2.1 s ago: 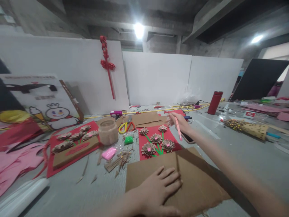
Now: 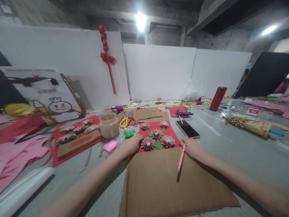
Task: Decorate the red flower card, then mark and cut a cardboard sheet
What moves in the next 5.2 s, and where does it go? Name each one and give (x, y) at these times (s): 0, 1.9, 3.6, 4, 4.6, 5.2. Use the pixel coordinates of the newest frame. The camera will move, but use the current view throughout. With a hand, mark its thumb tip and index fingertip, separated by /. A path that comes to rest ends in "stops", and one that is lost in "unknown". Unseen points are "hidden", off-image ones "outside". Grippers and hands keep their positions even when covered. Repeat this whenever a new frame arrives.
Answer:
pink pencil: (182, 156) (193, 130) hidden (192, 133) (174, 158) (208, 138)
left hand: (139, 143)/(143, 144) (137, 152)/(144, 147) (137, 153)/(143, 148) (137, 153)/(143, 149) (139, 154)/(143, 149) (139, 155)/(142, 151)
right hand: (182, 143)/(183, 147) (191, 130)/(198, 130) unknown

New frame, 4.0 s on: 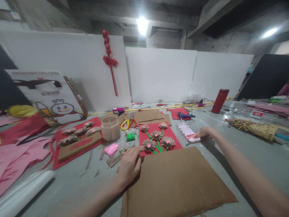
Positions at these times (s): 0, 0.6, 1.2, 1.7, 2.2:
pink pencil: (194, 136) (177, 162) (212, 142) (211, 145) (186, 138)
right hand: (194, 138)/(201, 137) (159, 150)/(157, 151) (193, 124)/(188, 127) (199, 132)/(196, 135) (188, 138)/(192, 135)

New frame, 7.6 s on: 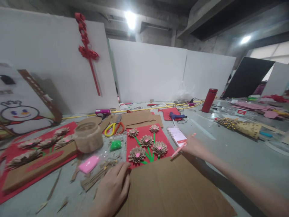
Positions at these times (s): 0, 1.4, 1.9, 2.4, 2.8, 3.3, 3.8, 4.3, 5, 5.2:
pink pencil: hidden (166, 163) (165, 161) (160, 161) (159, 161) (158, 161) (161, 161) (158, 162) (158, 161) (181, 140)
left hand: (127, 175)/(131, 167) (126, 195)/(134, 186) (126, 191)/(130, 180) stops

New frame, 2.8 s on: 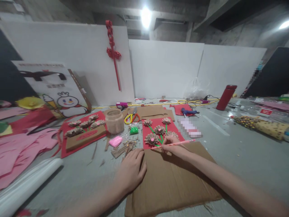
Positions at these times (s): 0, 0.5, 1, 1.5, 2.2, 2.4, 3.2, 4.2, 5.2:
pink pencil: (171, 145) (170, 145) (172, 144) (169, 144) (170, 144) (192, 126) (199, 137) (202, 137) (202, 137)
right hand: (163, 148)/(164, 148) (163, 149)/(164, 148) (162, 149)/(164, 148) (162, 148)/(164, 147) (162, 146)/(164, 146) (175, 126)/(174, 127) (188, 137)/(194, 141) stops

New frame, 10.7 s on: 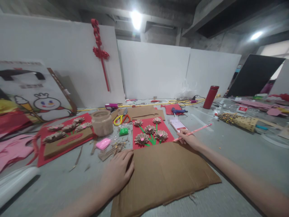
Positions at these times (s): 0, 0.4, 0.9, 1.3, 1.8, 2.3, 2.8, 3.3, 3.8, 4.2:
pink pencil: (192, 133) (192, 133) (192, 133) (192, 133) (194, 132) (165, 143) (158, 147) (157, 147) (158, 140) (157, 146)
left hand: (133, 162)/(135, 156) (134, 161)/(136, 155) (133, 161)/(136, 155) (133, 161)/(136, 156) (133, 163)/(136, 162) stops
right hand: (177, 133)/(183, 139) (177, 133)/(183, 139) (177, 133)/(183, 139) (177, 133)/(183, 140) (182, 127)/(181, 131) (157, 145)/(159, 145) (150, 149)/(154, 148) (150, 149)/(154, 148) (151, 143)/(150, 142) (150, 148)/(147, 147)

